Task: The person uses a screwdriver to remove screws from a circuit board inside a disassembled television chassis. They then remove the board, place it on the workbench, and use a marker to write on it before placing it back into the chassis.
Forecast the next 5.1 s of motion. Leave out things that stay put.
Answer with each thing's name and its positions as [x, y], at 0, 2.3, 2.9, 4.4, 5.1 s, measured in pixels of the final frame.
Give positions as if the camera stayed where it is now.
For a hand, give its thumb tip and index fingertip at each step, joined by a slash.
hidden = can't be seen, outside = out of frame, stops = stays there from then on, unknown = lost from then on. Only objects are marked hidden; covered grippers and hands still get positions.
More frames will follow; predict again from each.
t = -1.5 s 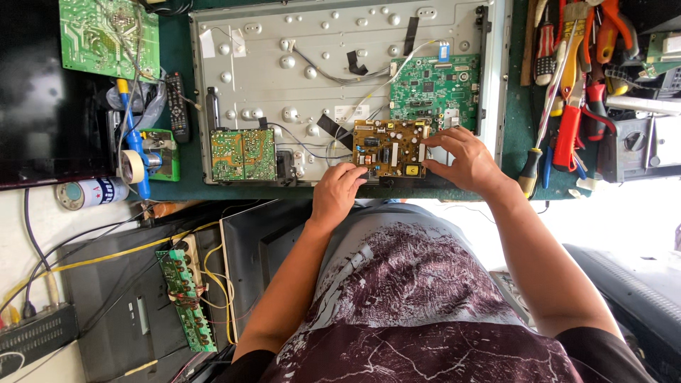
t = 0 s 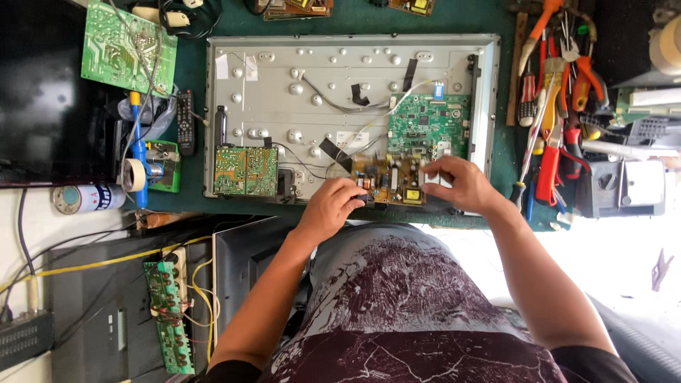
brown and green power supply board: [389, 179] hidden [405, 170] stops
white marker pen: hidden hidden [394, 241] [446, 171] [433, 172]
black marker cap: hidden hidden [347, 248] [358, 194] [359, 192]
left hand: [364, 203]/[364, 193] outside [343, 259]/[338, 260] [363, 197]/[365, 197] [369, 200]/[366, 194]
right hand: [426, 191]/[425, 175] [354, 237]/[366, 229] [372, 247]/[367, 238] [425, 169]/[428, 164] [414, 173]/[415, 167]

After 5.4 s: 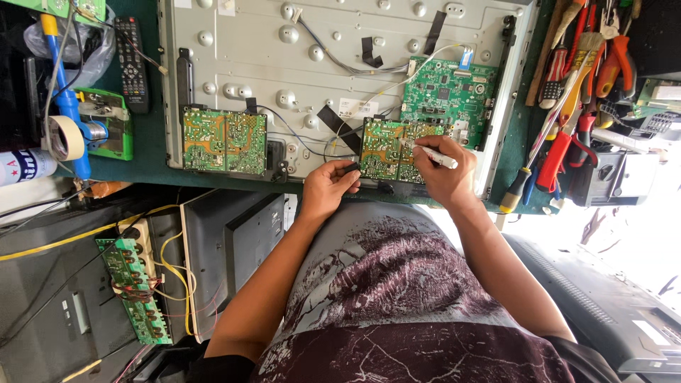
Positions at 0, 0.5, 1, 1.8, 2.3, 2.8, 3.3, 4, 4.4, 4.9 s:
brown and green power supply board: [402, 150] [402, 150] [402, 150] [402, 150] [402, 150] [402, 150] [404, 153] [393, 167] stops
white marker pen: [436, 156] [437, 154] [438, 155] [443, 153] [441, 151] [488, 142] [487, 133] [447, 197] [444, 205] [453, 201]
black marker cap: [347, 168] [351, 169] [351, 170] [350, 168] [350, 168] [339, 156] [355, 147] [345, 187] [339, 188] hidden
left hand: [358, 179]/[354, 170] [360, 180]/[357, 168] [361, 180]/[358, 168] [361, 178]/[357, 167] [361, 178]/[357, 167] [345, 167]/[344, 159] [360, 161]/[358, 150] [349, 198]/[352, 182] [341, 196]/[345, 184] [343, 183]/[347, 175]
right hand: [415, 154]/[417, 147] [414, 154]/[416, 146] [413, 153]/[414, 149] [417, 150]/[419, 146] [416, 149]/[417, 146] [471, 131]/[472, 127] [455, 142]/[480, 130] [439, 208]/[437, 213] [436, 218]/[433, 218] [431, 209]/[442, 212]

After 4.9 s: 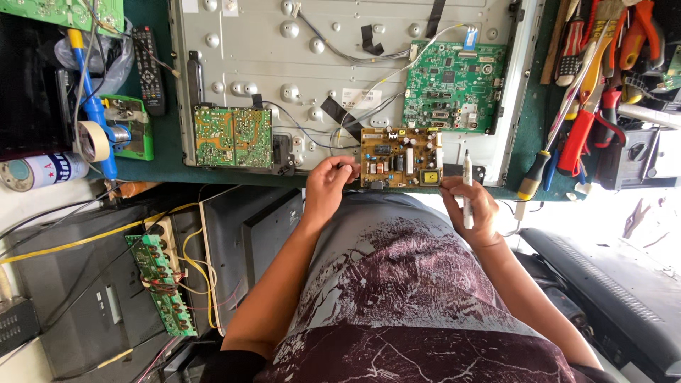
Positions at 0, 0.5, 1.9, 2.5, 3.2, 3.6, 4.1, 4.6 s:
brown and green power supply board: [400, 157] [400, 159] [418, 138] stops
white marker pen: [467, 188] [460, 190] [495, 117] [393, 102] [356, 76] stops
roll of masking tape: [93, 140] [93, 140] [93, 140] [93, 140] [93, 140] [93, 140] [93, 140] [59, 140]
left hand: [350, 173]/[354, 164] [353, 146]/[357, 146] [366, 162]/[364, 164] [323, 106]/[321, 96] [301, 92]/[296, 80] [303, 186]/[293, 157] [138, 182]/[143, 168] [65, 156]/[72, 146]
right hand: [439, 195]/[450, 197] [443, 194]/[446, 199] [471, 124]/[484, 115] [391, 117]/[381, 105] [437, 161]/[440, 142] [500, 173]/[502, 165] [508, 159]/[510, 154] [470, 177]/[472, 168]

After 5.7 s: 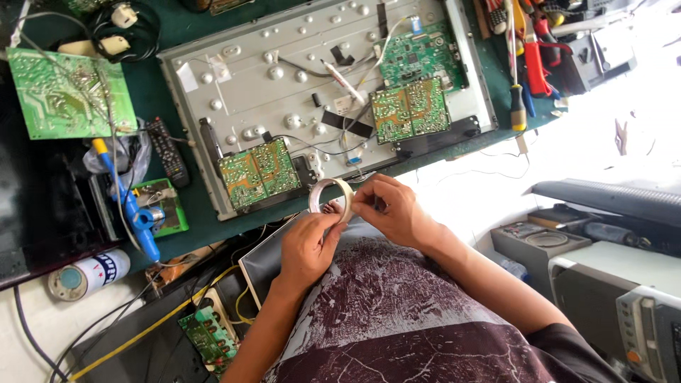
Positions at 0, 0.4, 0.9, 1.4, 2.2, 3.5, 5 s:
roll of masking tape: [331, 199] [359, 203] [378, 181] [381, 166] [390, 141] [303, 116] [309, 129]
red utility knife: [534, 66] [534, 66] [534, 66] [534, 66] [501, 84] [530, 68] [516, 74]
left hand: [348, 228]/[342, 222] [371, 219]/[355, 206] [396, 181]/[390, 168] [398, 154]/[396, 138] [409, 138]/[397, 109] [322, 112]/[303, 84] [372, 155]/[359, 145]
right hand: [353, 210]/[358, 206] [378, 207]/[381, 203] [415, 167]/[417, 166] [499, 98]/[486, 86] [508, 100]/[506, 105] [528, 80]/[545, 58] [402, 101]/[407, 94]

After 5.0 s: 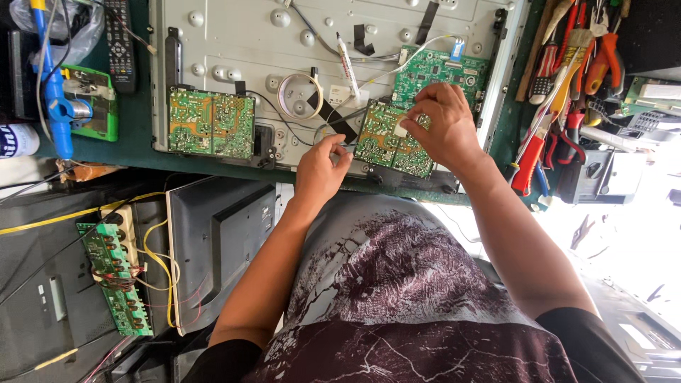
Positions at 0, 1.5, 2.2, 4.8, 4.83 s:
white marker pen: [348, 67] [348, 67] [348, 67] [436, 95] [438, 95]
left hand: [349, 160]/[342, 142] [359, 164]/[352, 147] [361, 168]/[353, 150] [105, 259]/[93, 254] [114, 255]/[104, 248]
right hand: [406, 124]/[413, 121] [403, 120]/[425, 96] [405, 123]/[431, 95] [397, 145]/[376, 80] [402, 146]/[392, 100]

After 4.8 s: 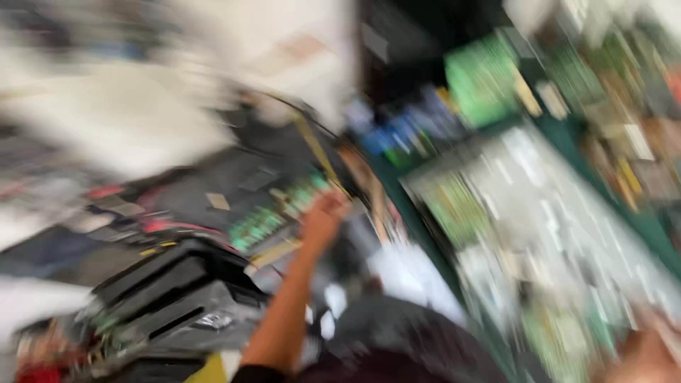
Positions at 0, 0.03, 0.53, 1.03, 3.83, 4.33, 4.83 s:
white marker pen: [664, 353] [666, 354] outside outside hidden [355, 82] hidden
white marker pen with black cap: hidden hidden hidden hidden hidden [102, 233] outside
left hand: [346, 212]/[344, 204] [352, 215]/[351, 208] [497, 261]/[503, 265] [556, 270]/[544, 259] unknown
right hand: [606, 351]/[640, 305] [614, 356]/[641, 325] outside outside outside [350, 88]/[347, 69] [472, 141]/[454, 154]

